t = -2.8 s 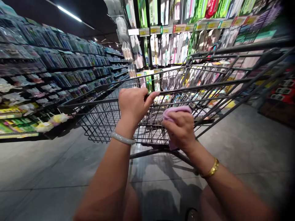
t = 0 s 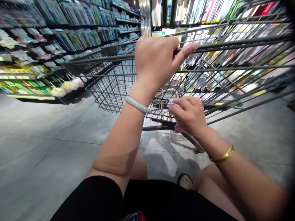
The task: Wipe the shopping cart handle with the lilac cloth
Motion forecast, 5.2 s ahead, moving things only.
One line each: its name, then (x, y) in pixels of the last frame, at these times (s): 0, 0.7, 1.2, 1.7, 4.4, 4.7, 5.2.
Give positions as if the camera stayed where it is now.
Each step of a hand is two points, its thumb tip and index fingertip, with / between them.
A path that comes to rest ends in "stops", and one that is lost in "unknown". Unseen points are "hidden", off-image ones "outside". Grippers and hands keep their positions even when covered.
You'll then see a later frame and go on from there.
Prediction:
lilac cloth: (176, 110) (176, 110) (186, 103) (201, 101) hidden (252, 86) (232, 90)
dark wire shopping cart: (165, 82) (165, 82) (165, 83) (166, 83) (171, 84) stops
left hand: (198, 45)/(169, 63) (198, 47)/(167, 61) (199, 43)/(170, 64) (197, 44)/(170, 64) (200, 42)/(171, 64) (201, 41)/(172, 63) (202, 40)/(172, 65)
right hand: (170, 113)/(168, 112) (171, 116)/(169, 116) (187, 103)/(185, 103) (204, 95)/(204, 93) unknown

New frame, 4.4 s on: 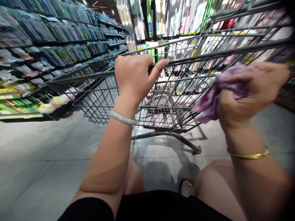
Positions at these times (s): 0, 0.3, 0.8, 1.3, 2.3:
lilac cloth: hidden (223, 90) (207, 95) (205, 93) (210, 81)

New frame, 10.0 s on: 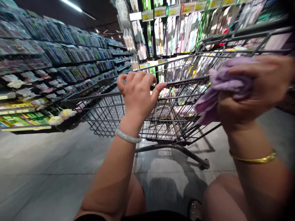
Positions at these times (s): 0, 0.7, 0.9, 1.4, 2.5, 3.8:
lilac cloth: (224, 86) (219, 97) (260, 86) (257, 94) (244, 107) (293, 99)
dark wire shopping cart: (158, 110) (159, 108) (160, 105) (169, 105) (171, 103) (199, 91)
left hand: (168, 82)/(158, 86) (199, 82)/(189, 80) (222, 79)/(210, 71) (241, 79)/(222, 76) (244, 70)/(217, 81) (284, 71)/(256, 68)
right hand: (212, 90)/(219, 75) (215, 95)/(220, 86) (247, 83)/(262, 71) (248, 89)/(257, 79) (246, 97)/(253, 87) outside

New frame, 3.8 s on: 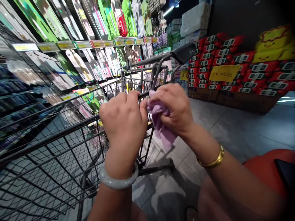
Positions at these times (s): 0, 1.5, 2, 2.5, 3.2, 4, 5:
lilac cloth: (160, 117) hidden hidden hidden (156, 140) (160, 112) (173, 91)
dark wire shopping cart: (94, 135) (89, 142) (88, 144) (87, 145) (89, 146) (90, 147) (91, 142)
right hand: (158, 102)/(154, 98) (137, 147)/(132, 146) unknown

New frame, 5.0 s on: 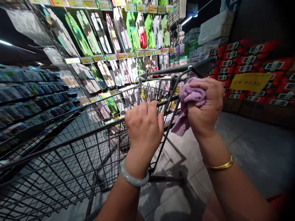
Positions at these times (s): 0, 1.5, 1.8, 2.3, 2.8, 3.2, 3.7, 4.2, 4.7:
lilac cloth: (190, 101) (196, 95) (181, 105) (197, 110) (222, 101) (199, 111) (202, 107) (193, 111) (202, 107)
dark wire shopping cart: (115, 140) (116, 139) (113, 144) (106, 156) (108, 154) (113, 151) (112, 153) (114, 150) (115, 149)
left hand: (161, 112)/(157, 104) (162, 112)/(157, 105) (164, 115)/(157, 109) (170, 121)/(162, 120) (178, 121)/(165, 122) (176, 121)/(163, 124) (169, 116)/(163, 124) (167, 114)/(163, 120) (168, 113)/(161, 119)
right hand: (189, 95)/(189, 86) (195, 91)/(194, 81) (175, 104)/(172, 97) (189, 110)/(192, 96) (206, 100)/(219, 84) (186, 114)/(190, 104) (190, 108)/(195, 98) (185, 113)/(184, 105) (191, 107)/(195, 97)

